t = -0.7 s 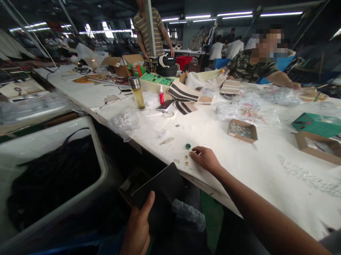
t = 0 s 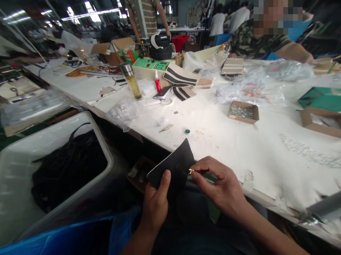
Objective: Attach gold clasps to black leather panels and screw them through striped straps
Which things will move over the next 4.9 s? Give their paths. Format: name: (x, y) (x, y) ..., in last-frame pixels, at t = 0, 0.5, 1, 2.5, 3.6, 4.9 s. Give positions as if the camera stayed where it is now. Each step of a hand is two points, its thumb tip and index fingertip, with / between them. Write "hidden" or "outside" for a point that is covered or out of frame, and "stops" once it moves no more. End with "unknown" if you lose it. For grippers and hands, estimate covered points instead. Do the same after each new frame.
black leather panel with striped back and wrapped handle: (175, 170) (209, 183) (218, 189) (248, 222) (233, 200) (234, 187)
gold clasp: (190, 171) (209, 181) (213, 182) hidden hidden hidden
left hand: (168, 170)/(169, 164) (208, 190)/(209, 177) (220, 200)/(215, 182) (250, 190)/(230, 160) (239, 170)/(236, 163) (233, 169)/(239, 166)
right hand: (195, 170)/(194, 172) (222, 188)/(219, 188) (233, 192)/(234, 194) (273, 208)/(248, 204) (248, 173)/(245, 177) (275, 159)/(274, 158)

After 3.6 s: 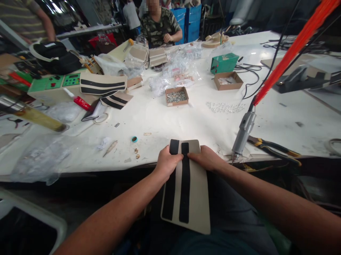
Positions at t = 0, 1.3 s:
black leather panel with striped back and wrapped handle: (186, 186) (186, 172)
right hand: (189, 154)/(190, 158) (201, 132)/(202, 130)

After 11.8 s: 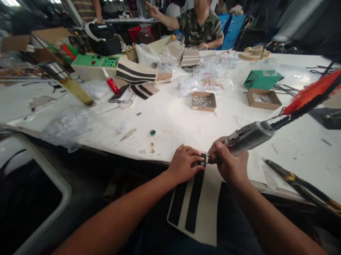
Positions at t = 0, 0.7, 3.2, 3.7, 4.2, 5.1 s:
black leather panel with striped back and wrapped handle: (196, 200) (196, 199) hidden hidden (200, 185) (193, 193)
gray electric screwdriver: (246, 139) (239, 142) hidden hidden (278, 164) (278, 164)
right hand: (214, 143)/(218, 152) (206, 145)/(209, 154) unknown

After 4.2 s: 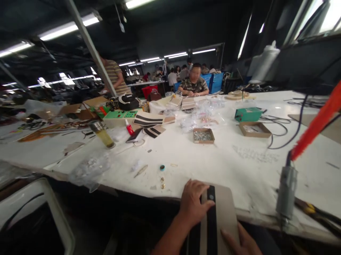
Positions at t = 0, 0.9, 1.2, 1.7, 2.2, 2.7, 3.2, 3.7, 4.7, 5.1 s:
black leather panel with striped back and wrapped handle: (215, 221) (206, 224) (211, 221) (214, 219) (204, 244) (214, 248) outside (166, 242) (160, 236) (161, 224)
gold clasp: hidden (211, 212) (219, 216) (220, 211) (210, 200) (202, 192) hidden hidden hidden hidden
gold clasp: (163, 186) (163, 186) (163, 186) (163, 186) (163, 186) (163, 186) (163, 186) (163, 186) (164, 188) (176, 205)
left hand: (213, 204)/(210, 188) (201, 220)/(202, 212) (208, 223)/(207, 212) (212, 219)/(212, 212) (215, 210)/(216, 220) (192, 190)/(203, 197) (183, 214)/(183, 210) (171, 251)/(176, 241) (146, 241)/(150, 239) (158, 228)/(162, 219)
right hand: (224, 226)/(218, 216) (221, 227)/(217, 216) (218, 220)/(220, 222) (224, 216)/(228, 227) (220, 216)/(224, 221) (247, 228)/(232, 209) outside/(248, 254) outside (164, 191)/(165, 190) (176, 210)/(177, 209)

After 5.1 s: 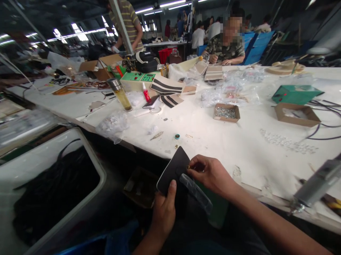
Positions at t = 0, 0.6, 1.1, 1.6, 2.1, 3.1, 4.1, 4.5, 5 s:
black leather panel with striped back and wrapped handle: (175, 177) (207, 186) (225, 192) (228, 194) (228, 199) (262, 222) (259, 206) (238, 201) (234, 197)
gold clasp: (189, 167) (219, 186) (236, 189) (236, 190) (226, 185) hidden hidden hidden hidden
left hand: (174, 179)/(175, 174) (212, 194)/(205, 182) (232, 204)/(220, 188) (233, 209)/(223, 193) (242, 223)/(223, 195) (240, 201)/(229, 183) (243, 197)/(245, 190) (231, 172)/(228, 164) (228, 170)/(226, 163)
right hand: (190, 170)/(191, 169) (225, 191)/(224, 192) (243, 196)/(243, 197) (244, 196)/(244, 198) (246, 226)/(234, 190) (269, 216)/(252, 205) (260, 204)/(251, 197) (236, 170)/(237, 176) (233, 169)/(236, 174)

